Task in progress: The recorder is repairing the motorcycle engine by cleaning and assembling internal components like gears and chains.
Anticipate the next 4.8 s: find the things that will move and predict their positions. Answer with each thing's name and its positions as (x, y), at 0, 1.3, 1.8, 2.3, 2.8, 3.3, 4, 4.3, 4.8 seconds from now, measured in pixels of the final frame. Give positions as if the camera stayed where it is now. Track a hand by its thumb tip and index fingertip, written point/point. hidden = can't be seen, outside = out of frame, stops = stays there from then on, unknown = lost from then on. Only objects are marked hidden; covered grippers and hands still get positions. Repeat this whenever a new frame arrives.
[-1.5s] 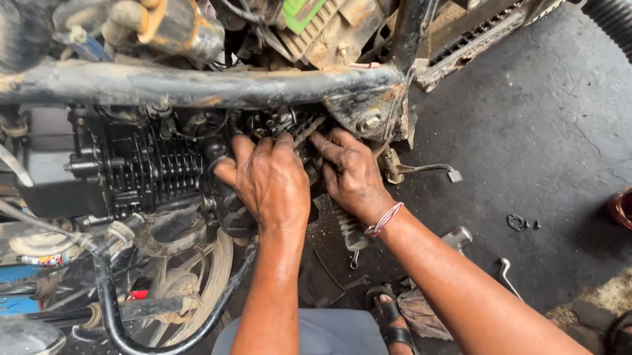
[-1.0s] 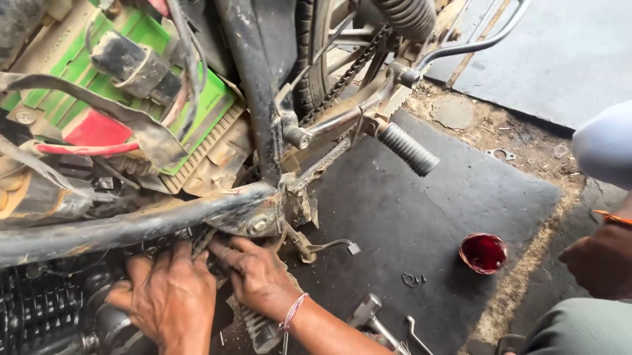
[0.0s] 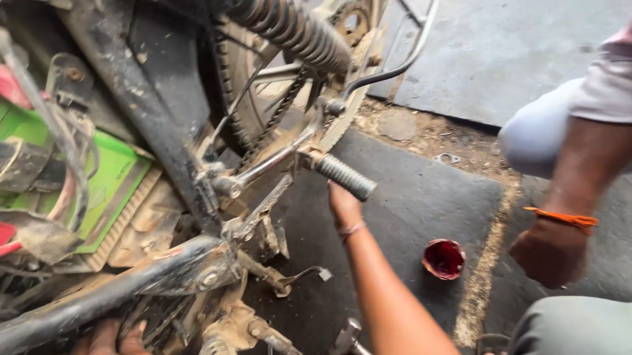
motorcycle drive chain: (186, 314) hidden (179, 272) (179, 269) (183, 269) (189, 262) (192, 258) (193, 257) (194, 251)
right hand: (330, 182)/(333, 173) (331, 154)/(333, 142) (327, 218)/(328, 209) (207, 283)/(189, 266) (197, 277)/(200, 267) (201, 274)/(205, 268) (204, 273)/(208, 265) (205, 272)/(208, 266) (207, 268)/(211, 262)

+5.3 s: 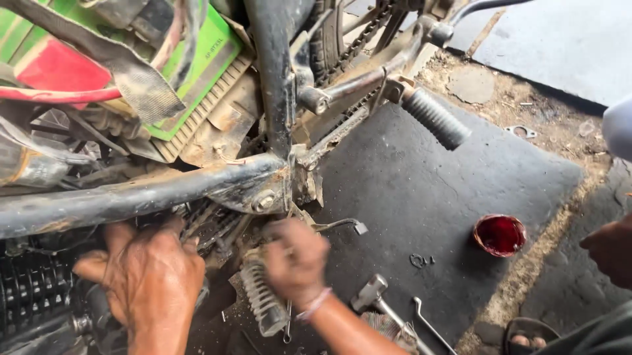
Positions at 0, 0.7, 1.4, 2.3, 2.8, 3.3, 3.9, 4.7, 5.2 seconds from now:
motorcycle drive chain: (200, 219) (252, 254) (231, 214) (235, 209) (237, 210) (241, 201) (240, 199) (235, 209) (234, 208)
left hand: (187, 248)/(178, 228) (225, 253)/(217, 238) (206, 236)/(211, 216) (211, 229)/(207, 214) (213, 230)/(212, 223) (219, 228)/(218, 216) (228, 228)/(218, 219) (211, 223)/(203, 226) (219, 237)/(213, 236)
right hand: (287, 231)/(277, 226) (400, 78)/(386, 80) (356, 204)/(342, 199) (246, 219)/(247, 216) (249, 219)/(249, 215) (253, 216)/(252, 213) (250, 218)/(254, 208) (246, 222)/(251, 214) (252, 220)/(253, 216)

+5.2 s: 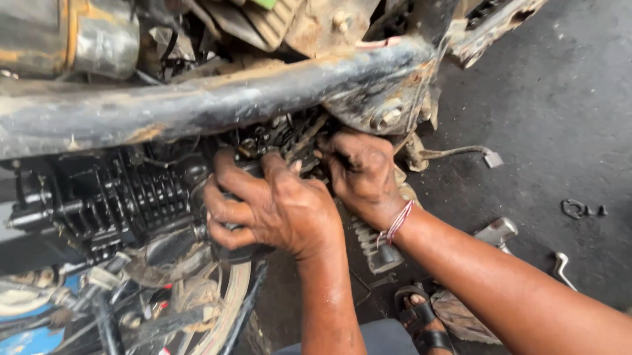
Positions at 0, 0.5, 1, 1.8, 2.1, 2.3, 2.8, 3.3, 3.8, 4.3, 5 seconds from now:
motorcycle drive chain: (307, 135) (310, 136) (308, 128) (310, 126) (310, 127) (314, 124) (314, 127) (310, 132) stops
left hand: (288, 170)/(281, 168) (288, 176)/(267, 163) (297, 164)/(274, 144) (286, 155)/(271, 149) (288, 156)/(274, 142) (288, 157)/(271, 113) (283, 152)/(287, 101) (278, 159)/(284, 104) (281, 154)/(286, 107) (280, 157)/(283, 107) (280, 161)/(288, 114)
right hand: (328, 153)/(331, 148) (327, 149)/(332, 142) (330, 158)/(326, 138) (338, 154)/(330, 130) (328, 155)/(326, 130) (325, 148)/(329, 132) (324, 149)/(324, 137) (323, 150)/(323, 140) (325, 149)/(324, 140) (324, 155)/(323, 145) (328, 158)/(326, 145)

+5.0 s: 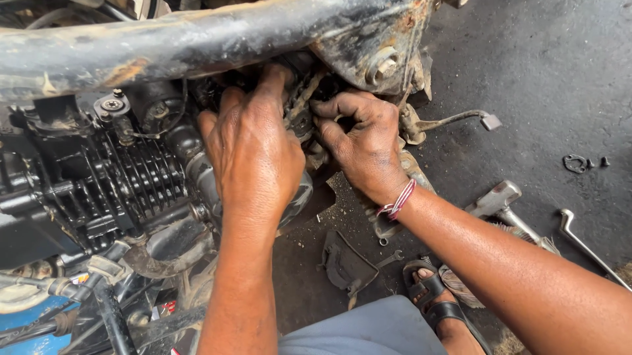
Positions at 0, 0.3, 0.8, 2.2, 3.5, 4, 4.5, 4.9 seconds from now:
motorcycle drive chain: (303, 98) (306, 100) (304, 104) (302, 102) (296, 107) (294, 108) (253, 118) (219, 127)
left hand: (275, 131)/(277, 77) (276, 129)/(289, 72) (274, 133)/(288, 68) (275, 131)/(274, 70) (281, 134)/(277, 102) (267, 121)/(263, 89) (258, 225)/(230, 196) (311, 344)/(248, 274)
right hand: (325, 125)/(321, 110) (325, 126)/(321, 111) (324, 125)/(320, 111) (324, 121)/(320, 107) (321, 133)/(313, 118) (335, 135)/(324, 116) (451, 223)/(437, 217) (451, 232)/(445, 223)

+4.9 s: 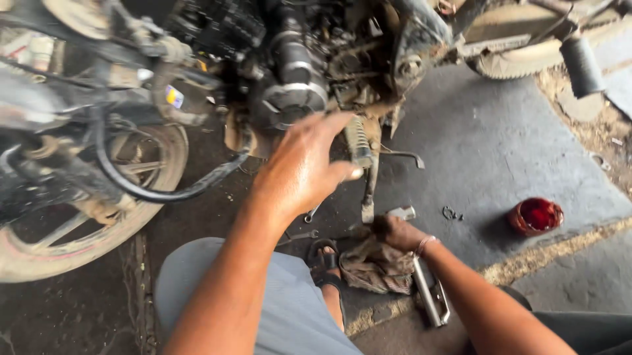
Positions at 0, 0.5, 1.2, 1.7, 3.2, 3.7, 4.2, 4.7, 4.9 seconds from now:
dirty striped rag: (377, 264) (393, 168) (366, 67) (367, 81) (426, 129) (313, 135) (290, 114) (352, 97) (395, 128)
black ring-shaped sprocket lock plate: (449, 213) (449, 213) (449, 213) (449, 213) (449, 213) (449, 213) (436, 226) (457, 153) (461, 169)
left hand: (356, 175)/(345, 118) (353, 144)/(361, 114) (309, 91)/(277, 58) (311, 93)/(296, 67) (424, 179)/(415, 162) (302, 99)/(283, 101) (258, 87)/(254, 107) (339, 71)/(359, 65) (383, 82)/(402, 81)
right hand: (374, 234)/(372, 229) (432, 106)/(416, 100) (362, 79)/(372, 68) (353, 92)/(359, 79) (410, 148)/(428, 114) (440, 224)/(436, 220) (435, 232)/(445, 227) (453, 167)/(455, 162) (438, 176)/(442, 160)

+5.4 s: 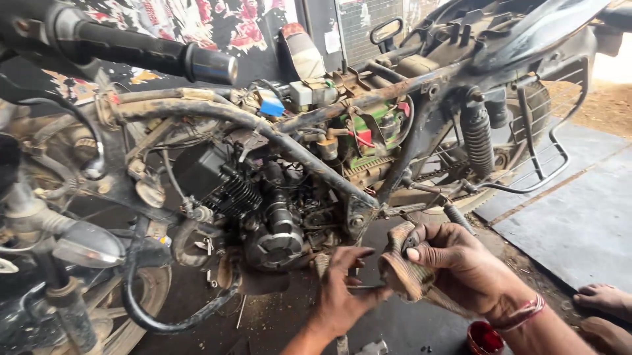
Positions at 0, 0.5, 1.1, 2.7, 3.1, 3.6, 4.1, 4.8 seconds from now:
dirty striped rag: (407, 264) (389, 267) (370, 282) (389, 284) (386, 291) (394, 301) (402, 293) (394, 299)
black ring-shaped sprocket lock plate: (415, 242) (441, 222) (361, 215) hidden hidden hidden hidden hidden
left hand: (391, 287)/(372, 252) (357, 251)/(355, 247) (313, 256)/(332, 250) (357, 274)/(349, 250) (379, 293)/(372, 270) (382, 294)/(382, 286) (381, 283)/(388, 281) (378, 293)/(377, 291)
right hand: (414, 251)/(412, 244) (442, 243)/(437, 241) (419, 306)/(422, 305) unknown

